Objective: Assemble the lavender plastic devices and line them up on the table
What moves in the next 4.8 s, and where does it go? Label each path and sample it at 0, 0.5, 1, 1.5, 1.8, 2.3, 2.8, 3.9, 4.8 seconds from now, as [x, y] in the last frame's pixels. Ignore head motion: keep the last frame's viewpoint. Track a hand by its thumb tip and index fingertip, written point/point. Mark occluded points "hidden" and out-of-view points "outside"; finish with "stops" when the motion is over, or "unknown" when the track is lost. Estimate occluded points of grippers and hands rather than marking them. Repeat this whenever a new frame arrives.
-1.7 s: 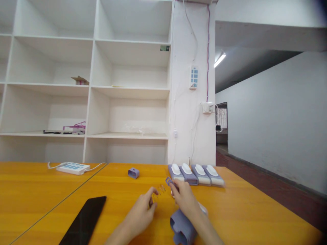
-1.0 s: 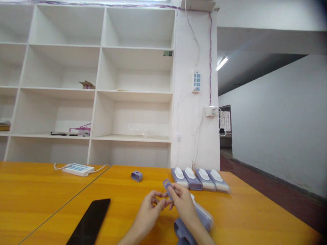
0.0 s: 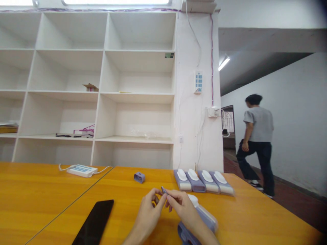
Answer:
left hand: [167, 194]/[166, 199] [165, 194]/[161, 194] [165, 194]/[164, 194] [166, 197]/[165, 197] [165, 199]/[165, 198] [163, 200]/[164, 194] [164, 196]/[164, 195] [161, 187]/[162, 200] [164, 197]/[162, 214]
right hand: [166, 196]/[160, 196] [166, 195]/[161, 192] [168, 194]/[161, 198] [166, 198]/[160, 198] [165, 198]/[160, 195] [165, 200]/[159, 192] [165, 197]/[162, 188] [164, 197]/[162, 185] [163, 199]/[160, 209]

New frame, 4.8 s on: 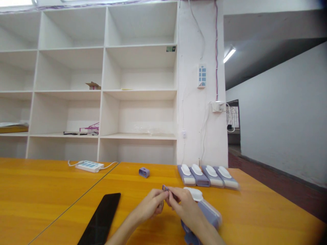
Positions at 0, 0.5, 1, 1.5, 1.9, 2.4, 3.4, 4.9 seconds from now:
clear beaded strap: hidden [149, 231] hidden hidden hidden [148, 227] [163, 224] hidden
left hand: [169, 190]/[167, 206] [169, 186]/[171, 199] [170, 184]/[166, 196] [170, 187]/[171, 195] [170, 185]/[170, 194] [169, 183]/[163, 189] [171, 184]/[169, 188] [166, 182]/[165, 188]
right hand: [168, 192]/[165, 201] [170, 197]/[164, 194] [169, 191]/[162, 188] [171, 190]/[165, 186] [169, 190]/[165, 192] [169, 189]/[164, 187] [171, 183]/[168, 181] [172, 192]/[169, 190]

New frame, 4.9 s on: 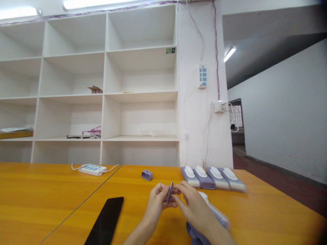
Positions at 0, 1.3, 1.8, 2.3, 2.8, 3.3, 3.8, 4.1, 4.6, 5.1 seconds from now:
clear beaded strap: hidden hidden hidden hidden hidden [179, 199] [180, 200] [180, 201] [181, 204] [181, 205]
left hand: [170, 185]/[169, 192] [170, 186]/[169, 191] [170, 186]/[168, 192] [172, 189]/[169, 195] [175, 190]/[170, 195] [173, 189]/[171, 194] [172, 188]/[170, 194] [171, 190]/[169, 194] [172, 190]/[170, 196] [173, 192]/[171, 196]
right hand: [176, 196]/[173, 194] [175, 199]/[172, 195] [176, 200]/[172, 198] [177, 204]/[173, 202] [177, 203]/[172, 198] [175, 198]/[173, 193] [173, 198]/[172, 196] [173, 198]/[171, 196] [173, 201]/[172, 203] [173, 201]/[169, 202]

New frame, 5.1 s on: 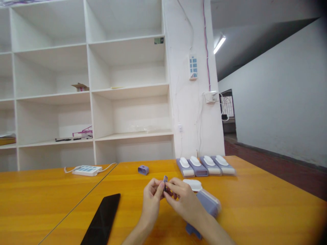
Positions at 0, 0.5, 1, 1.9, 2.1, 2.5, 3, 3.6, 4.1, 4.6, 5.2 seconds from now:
clear beaded strap: [174, 195] [176, 189] [175, 190] [175, 190] [175, 191] [173, 191] [175, 189] [176, 189] [177, 188] [177, 190] hidden
left hand: [166, 183]/[164, 188] [166, 184]/[165, 190] [164, 182]/[163, 186] [166, 185]/[165, 189] [165, 184]/[164, 188] [164, 182]/[164, 185] [165, 182]/[164, 185] [165, 183]/[166, 186] [170, 189]/[170, 188] [170, 189]/[171, 187] [168, 185]/[169, 182]
right hand: [166, 191]/[163, 193] [166, 188]/[166, 191] [167, 189]/[165, 189] [166, 188]/[166, 193] [166, 189]/[166, 192] [165, 191]/[164, 192] [165, 187]/[164, 188] [167, 184]/[165, 186] [168, 185]/[167, 189] [168, 187]/[169, 189] [170, 189]/[166, 184]

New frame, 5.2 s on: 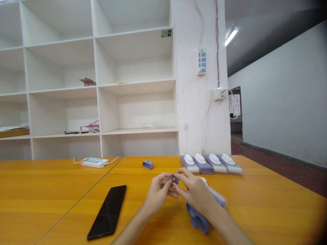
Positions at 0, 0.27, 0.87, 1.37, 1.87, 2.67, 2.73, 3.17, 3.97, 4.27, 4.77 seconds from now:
left hand: [175, 180]/[176, 177] [177, 181]/[178, 177] [176, 182]/[178, 177] [176, 182]/[178, 176] [177, 183]/[179, 179] [177, 183]/[177, 179] [176, 182]/[177, 179] [173, 178]/[174, 175] [174, 180]/[178, 184] [174, 179]/[177, 182] [174, 181]/[178, 186]
right hand: [177, 183]/[172, 178] [177, 183]/[174, 182] [177, 184]/[174, 183] [177, 184]/[173, 183] [179, 186]/[175, 185] [177, 184]/[176, 183] [177, 184]/[177, 183] [178, 179]/[176, 175] [176, 180]/[172, 171] [176, 180]/[173, 173] [177, 182]/[173, 175]

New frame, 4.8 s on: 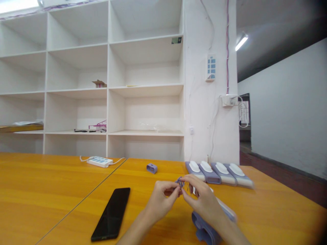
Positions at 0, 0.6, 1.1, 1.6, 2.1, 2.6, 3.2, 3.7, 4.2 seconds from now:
left hand: [182, 188]/[186, 194] [180, 186]/[180, 190] [181, 185]/[179, 191] [184, 188]/[184, 193] [182, 184]/[179, 190] [177, 184]/[178, 175] [180, 188]/[185, 181] stops
right hand: [184, 189]/[180, 182] [183, 189]/[180, 183] [183, 193]/[178, 186] [185, 192]/[181, 190] [184, 195]/[178, 188] [183, 190]/[179, 188] [182, 186]/[180, 190] [180, 184]/[181, 194] [181, 181]/[182, 193]

